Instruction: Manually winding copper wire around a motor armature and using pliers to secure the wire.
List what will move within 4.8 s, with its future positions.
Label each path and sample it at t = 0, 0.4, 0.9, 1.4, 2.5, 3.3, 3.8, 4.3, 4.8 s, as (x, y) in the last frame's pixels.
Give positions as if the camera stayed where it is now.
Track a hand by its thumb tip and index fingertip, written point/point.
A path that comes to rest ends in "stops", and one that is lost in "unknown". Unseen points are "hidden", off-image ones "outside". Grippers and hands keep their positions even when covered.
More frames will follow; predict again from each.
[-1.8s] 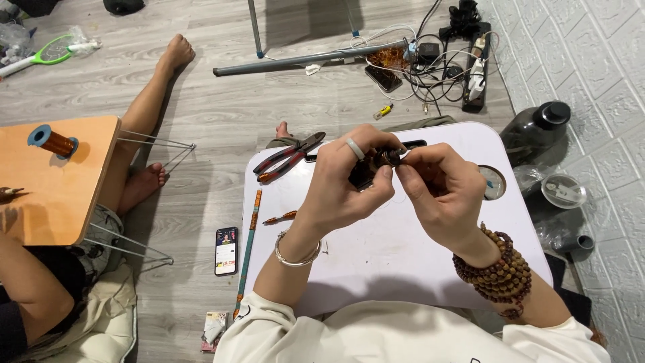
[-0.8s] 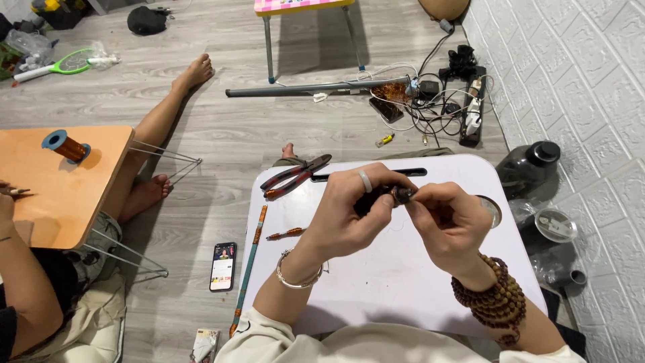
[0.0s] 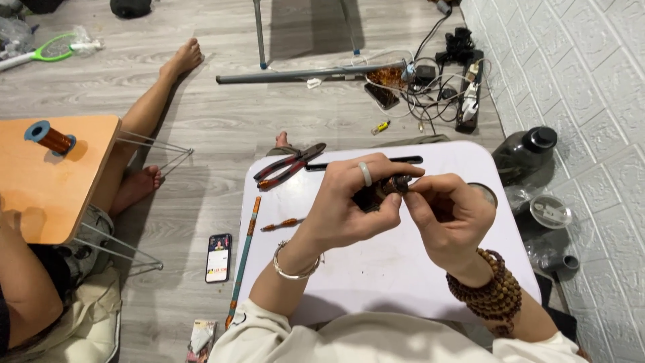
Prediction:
motor armature: (381, 191) (383, 190) (397, 176) (387, 182) (383, 185) (388, 180) (403, 172) (395, 181) (392, 183)
thin copper wire: (406, 192) (408, 189) (414, 179) (410, 181) (407, 188) (410, 183) (414, 178) (410, 185) (409, 186)
left hand: (395, 197)/(416, 172) (400, 196)/(420, 156) (400, 176)/(420, 143) (393, 181)/(419, 161) (395, 190)/(419, 164) (401, 183)/(418, 157) (404, 173)/(427, 136) (405, 183)/(428, 150) (400, 188)/(427, 163)
right hand: (409, 192)/(410, 194) (411, 187)/(413, 189) (417, 175)/(420, 178) (411, 179)/(414, 184) (412, 185)/(414, 187) (413, 180)/(414, 182) (417, 177)/(421, 180) (415, 184)/(419, 187) (411, 186)/(416, 188)

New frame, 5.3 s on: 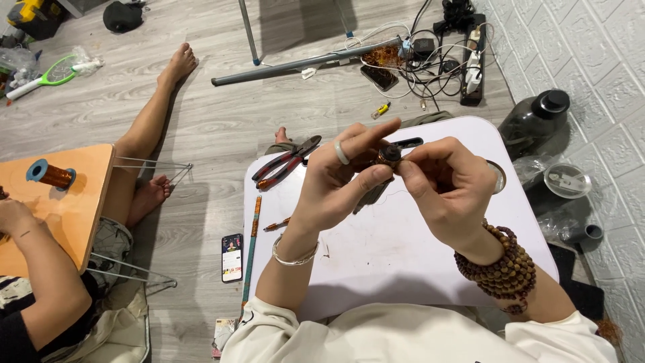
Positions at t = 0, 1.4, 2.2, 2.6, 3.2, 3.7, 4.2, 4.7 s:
motor armature: (379, 170) (381, 159) (392, 159) (374, 168) (376, 171) (380, 164) (386, 158) (375, 170)
thin copper wire: (399, 163) (406, 157) (414, 157) (402, 167) stops
left hand: (389, 171)/(394, 126) (399, 172)/(413, 127) (388, 169)/(416, 130) (386, 175)/(406, 151) (398, 186)/(414, 148) (401, 180)/(404, 130) (398, 170)/(407, 131) (398, 184)/(406, 137)
right hand: (404, 160)/(406, 164) (412, 161)/(419, 156) (419, 162)/(427, 158) (407, 171)/(415, 166) (410, 173)/(419, 170) (412, 169)/(418, 163) (412, 167)/(420, 160) (411, 169)/(419, 165)

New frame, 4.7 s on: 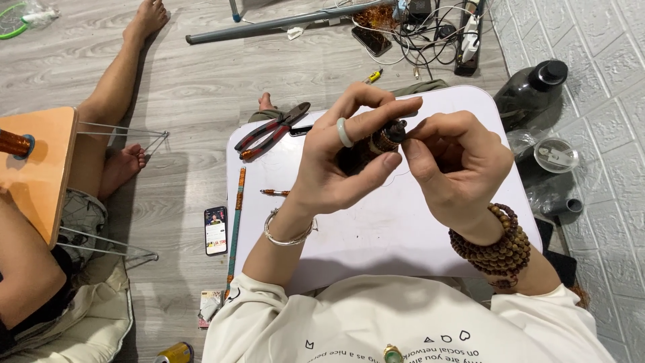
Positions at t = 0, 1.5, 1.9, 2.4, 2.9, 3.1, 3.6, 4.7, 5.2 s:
motor armature: (374, 144) (384, 134) (375, 141) (369, 147) (367, 148) (368, 147) (370, 145) (369, 155) (367, 145)
thin copper wire: (404, 140) (405, 142) (401, 145) (395, 150) (394, 151) (396, 150) (396, 149) (398, 152) (399, 138)
left hand: (398, 160)/(411, 108) (398, 149)/(410, 100) (382, 150)/(410, 115) (382, 160)/(403, 130) (383, 164)/(403, 131) (384, 162)/(408, 127) (392, 162)/(412, 126) (389, 171)/(404, 106) (389, 162)/(400, 118)
right hand: (411, 145)/(421, 140) (409, 143)/(420, 141) (404, 148)/(415, 146) (398, 154)/(410, 149) (397, 154)/(408, 151) (398, 153)/(409, 151) (400, 151)/(411, 148) (405, 156)/(411, 150) (403, 144)/(408, 134)

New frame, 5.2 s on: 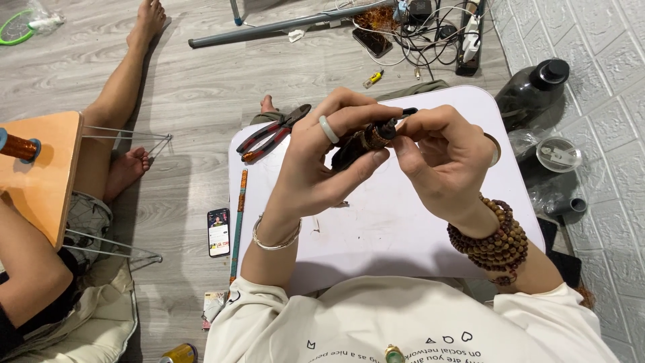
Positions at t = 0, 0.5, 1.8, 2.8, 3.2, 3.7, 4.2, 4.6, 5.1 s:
motor armature: (364, 143) (375, 150) (350, 190) stops
thin copper wire: (396, 136) (390, 132) (358, 173) (356, 177) (359, 173) (359, 175) stops
left hand: (386, 160)/(396, 116) (382, 145)/(392, 98) (349, 176)/(353, 165) (346, 174)/(353, 170) (349, 171)/(360, 165) (349, 173)/(361, 163) (347, 173)/(359, 164) (348, 179)/(360, 170) (350, 180)/(359, 171)
right hand: (401, 142)/(406, 132) (392, 136)/(399, 129) (357, 174)/(359, 174) (357, 178)/(360, 179) (360, 173)/(362, 174) (357, 175)/(361, 176) stops

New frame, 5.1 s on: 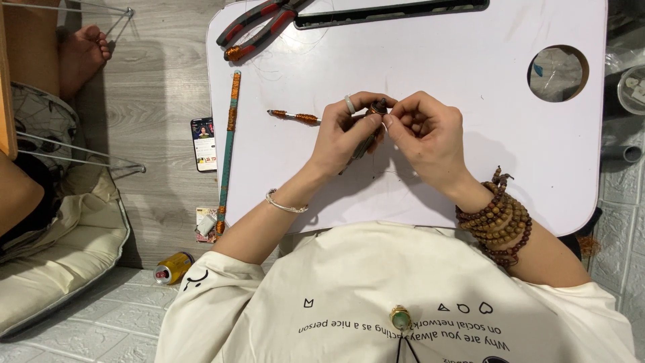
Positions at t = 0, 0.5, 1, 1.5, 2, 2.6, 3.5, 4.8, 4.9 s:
left hand: (376, 118)/(391, 104) (381, 113)/(393, 92) (375, 107)/(393, 93) (379, 119)/(392, 97) (383, 115)/(392, 87) (372, 111)/(390, 94) (385, 124)/(395, 93) (375, 113)/(389, 100) (379, 116)/(391, 100)

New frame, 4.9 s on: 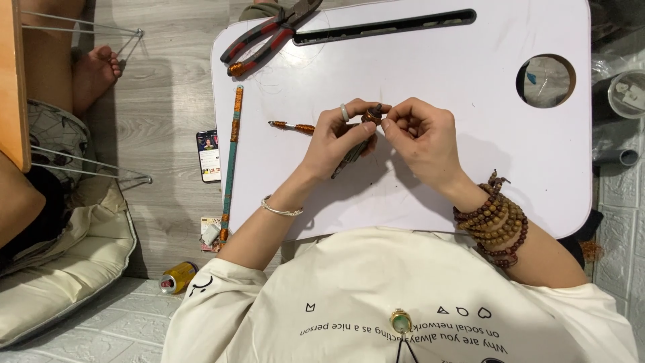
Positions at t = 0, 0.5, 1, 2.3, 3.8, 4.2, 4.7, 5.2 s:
motor armature: (360, 139) (367, 128) (364, 126) (367, 132) (366, 125) (368, 127) (370, 126) (366, 135)
left hand: (374, 124)/(385, 109) (375, 117)/(381, 96) (369, 120)/(383, 106) (370, 111)/(382, 97) (379, 127)/(379, 103) (375, 124)/(378, 100) (371, 121)/(380, 98) (367, 114)/(382, 96)

